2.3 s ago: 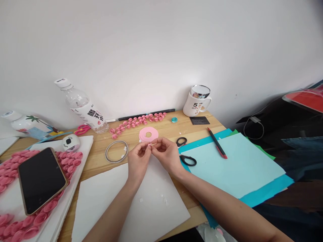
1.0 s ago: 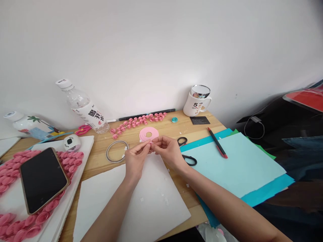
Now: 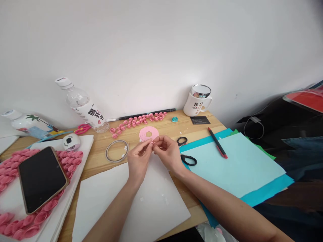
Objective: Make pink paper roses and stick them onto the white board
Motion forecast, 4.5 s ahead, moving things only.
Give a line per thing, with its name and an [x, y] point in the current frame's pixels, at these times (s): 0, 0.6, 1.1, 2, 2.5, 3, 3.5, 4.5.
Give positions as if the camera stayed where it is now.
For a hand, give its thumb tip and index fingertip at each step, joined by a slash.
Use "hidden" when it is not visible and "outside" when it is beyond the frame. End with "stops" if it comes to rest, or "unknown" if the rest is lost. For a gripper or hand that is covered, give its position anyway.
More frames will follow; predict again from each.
left hand: [154, 144]/[153, 139] [152, 145]/[151, 140] [151, 143]/[149, 137] [154, 145]/[151, 138] [153, 145]/[150, 140] [154, 145]/[150, 138] [152, 147]/[154, 141] [124, 145]/[127, 146]
right hand: [153, 145]/[153, 143] [154, 145]/[152, 143] [153, 144]/[152, 142] [154, 146]/[153, 141] [152, 146]/[152, 144] [154, 146]/[153, 143] [153, 147]/[152, 144] [164, 147]/[161, 140]

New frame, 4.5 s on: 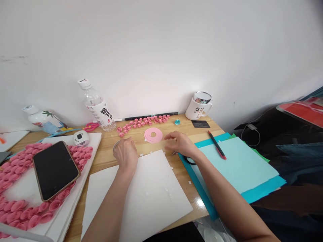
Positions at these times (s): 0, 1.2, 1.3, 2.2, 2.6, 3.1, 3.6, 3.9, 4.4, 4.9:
black-handled scissors: [186, 155] [180, 148] [180, 148] [172, 134] [157, 146] [160, 144] [154, 156] [155, 157] [156, 155] [157, 152]
thin roll of white tape: [120, 148] [141, 148] [141, 148] [139, 146] [144, 148] [146, 146] [141, 145] stops
left hand: [131, 142]/[134, 144] [139, 142]/[142, 140] [140, 141]/[142, 139] [131, 133]/[128, 131] [136, 134]/[134, 133] [136, 133]/[133, 131] [125, 134]/[121, 131] [129, 135]/[125, 131] [131, 136]/[128, 131] [130, 135]/[129, 129]
right hand: [168, 146]/[166, 140] [192, 148]/[177, 149] [192, 147]/[178, 147] [179, 134]/[165, 128] [154, 148]/[157, 144] [158, 140]/[154, 136] [145, 165]/[144, 150] [145, 164]/[147, 153] [146, 163]/[149, 154] [150, 157]/[155, 154]

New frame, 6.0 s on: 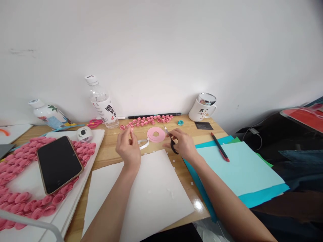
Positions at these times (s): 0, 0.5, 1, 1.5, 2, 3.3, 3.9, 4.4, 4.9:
small pink paper rose: [131, 130] [145, 135] [147, 136] [148, 135] [150, 137] [154, 139] [159, 140] stops
black-handled scissors: [172, 140] [176, 148] stops
left hand: [131, 132]/[132, 126] [143, 137]/[146, 134] [148, 138]/[150, 134] [149, 138]/[151, 134] [151, 136]/[150, 134] [155, 139]/[156, 137] [164, 142]/[161, 139] stops
right hand: [166, 142]/[168, 138] [179, 153]/[170, 143] [174, 138]/[172, 141] [168, 138]/[169, 142] [168, 140]/[168, 143] [168, 133]/[168, 137] [163, 142]/[162, 146] [164, 141]/[164, 145] [161, 143]/[163, 146]

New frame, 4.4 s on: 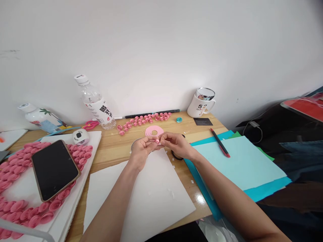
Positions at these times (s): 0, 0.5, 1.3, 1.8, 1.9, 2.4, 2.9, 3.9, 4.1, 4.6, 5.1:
small pink paper rose: [157, 141] [157, 142] [158, 140] [158, 139] [158, 139] [159, 142] [159, 143] [154, 137] [152, 137] [157, 139] [157, 140]
left hand: [160, 142]/[160, 138] [161, 142]/[159, 140] [157, 142]/[160, 139] [160, 140]/[159, 137] [160, 140]/[159, 137] [159, 142]/[161, 141] [158, 144]/[163, 143] [156, 138]/[155, 135] [154, 137]/[154, 134] [159, 140]/[159, 137] [160, 140]/[160, 138]
right hand: [162, 141]/[162, 145] [159, 143]/[161, 146] [160, 140]/[162, 135] [162, 138]/[163, 139] [161, 140]/[162, 141] [160, 142]/[159, 143] [160, 144]/[160, 145] [166, 135]/[164, 138] [163, 141]/[165, 146] [163, 140]/[159, 141] [162, 141]/[159, 142]

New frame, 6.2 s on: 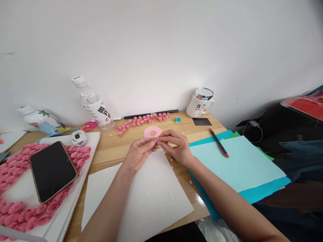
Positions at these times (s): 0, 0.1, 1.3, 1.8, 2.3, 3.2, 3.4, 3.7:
small pink paper rose: [156, 142] [156, 142] [157, 140] [156, 140] [157, 138] [156, 139] [154, 138] [148, 139]
left hand: [156, 142]/[158, 140] [157, 143]/[158, 141] [158, 141]/[157, 138] [159, 141]/[158, 139] [158, 140]/[156, 138] [159, 139]/[160, 137] [155, 139]/[156, 136] [150, 142]/[150, 137]
right hand: [161, 142]/[157, 141] [160, 143]/[155, 142] [158, 139]/[156, 140] [158, 140]/[157, 139] [160, 138]/[157, 137] [159, 141]/[156, 141] [160, 140]/[159, 141] [168, 127]/[168, 127]

